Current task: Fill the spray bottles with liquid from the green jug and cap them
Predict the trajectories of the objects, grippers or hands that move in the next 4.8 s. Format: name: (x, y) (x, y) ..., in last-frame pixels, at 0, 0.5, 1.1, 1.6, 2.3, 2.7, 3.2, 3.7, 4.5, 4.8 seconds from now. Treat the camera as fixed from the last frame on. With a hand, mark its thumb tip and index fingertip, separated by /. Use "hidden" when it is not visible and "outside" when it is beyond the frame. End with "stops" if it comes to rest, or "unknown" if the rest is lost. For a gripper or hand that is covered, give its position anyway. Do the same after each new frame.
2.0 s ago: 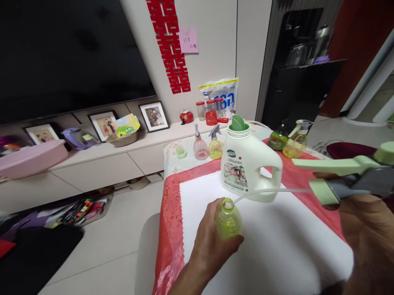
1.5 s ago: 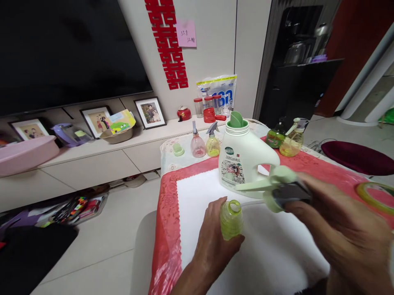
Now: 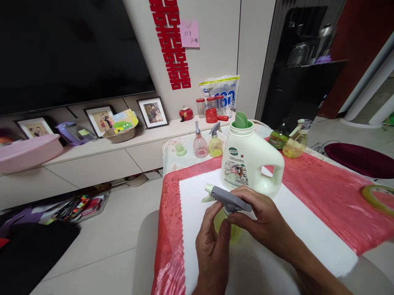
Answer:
grey and pale green trigger spray head: (227, 199) (229, 200) (229, 203) (230, 201) (230, 203) (232, 201) (237, 205) (237, 208) (227, 213) (229, 212)
left hand: (226, 219)/(221, 202) (219, 216)/(220, 203) (220, 213)/(222, 205) (236, 218)/(225, 201) (231, 214)/(225, 205) (226, 213)/(221, 201) (228, 214)/(228, 207) (221, 214)/(221, 206) (222, 212)/(214, 202) (222, 212)/(215, 201)
right hand: (227, 213)/(227, 204) (228, 218)/(227, 209) (233, 216)/(224, 210) (233, 216)/(227, 214) (248, 216)/(249, 221) (251, 194)/(243, 189) (237, 212)/(229, 207) (234, 220)/(229, 214) (223, 224)/(237, 216) (233, 221)/(232, 220)

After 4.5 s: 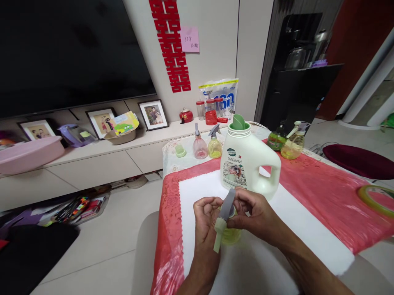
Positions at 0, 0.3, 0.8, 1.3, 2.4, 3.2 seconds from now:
yellow ribbed spray bottle body: (230, 230) (230, 228) (230, 229) (228, 227) (229, 224) (227, 211)
grey and pale green trigger spray head: (225, 211) (227, 210) (223, 205) (225, 199) (229, 191) (255, 172)
left hand: (220, 210)/(213, 201) (220, 211)/(213, 201) (218, 210)/(215, 200) (230, 226)/(225, 199) (245, 254)/(221, 201) (236, 237)/(219, 203)
right hand: (221, 222)/(234, 214) (230, 218)/(230, 218) (228, 221)/(221, 209) (227, 219)/(223, 205) (227, 228)/(222, 213) (228, 221)/(230, 191)

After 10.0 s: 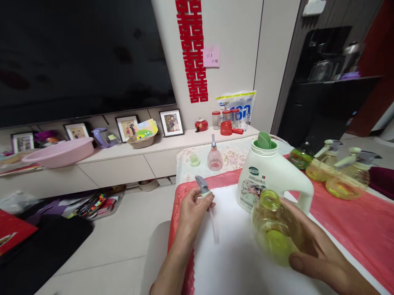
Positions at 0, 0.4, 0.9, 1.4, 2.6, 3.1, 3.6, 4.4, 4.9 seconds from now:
yellow spray bottle body: (275, 229) (262, 230) (248, 223) (236, 216) (225, 209) stops
grey trigger spray head: (204, 188) (210, 195) stops
pale green detergent jug: (271, 180) (271, 180) (271, 180) (271, 180) hidden hidden hidden (304, 216) (303, 215)
left hand: (213, 191)/(208, 190) (214, 201)/(210, 200) (269, 240)/(240, 198) (244, 227)/(226, 199) (231, 217)/(215, 196) stops
right hand: (290, 253)/(271, 197) (272, 252)/(255, 201) (258, 243)/(248, 200) (311, 203)/(321, 186) unknown

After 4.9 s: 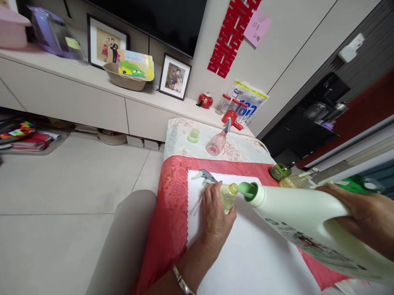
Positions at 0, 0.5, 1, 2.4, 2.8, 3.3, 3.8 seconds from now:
right hand: (336, 214)/(313, 199) (338, 215)/(315, 201) (340, 215)/(314, 198) (342, 214)/(316, 195) (344, 214)/(315, 194) stops

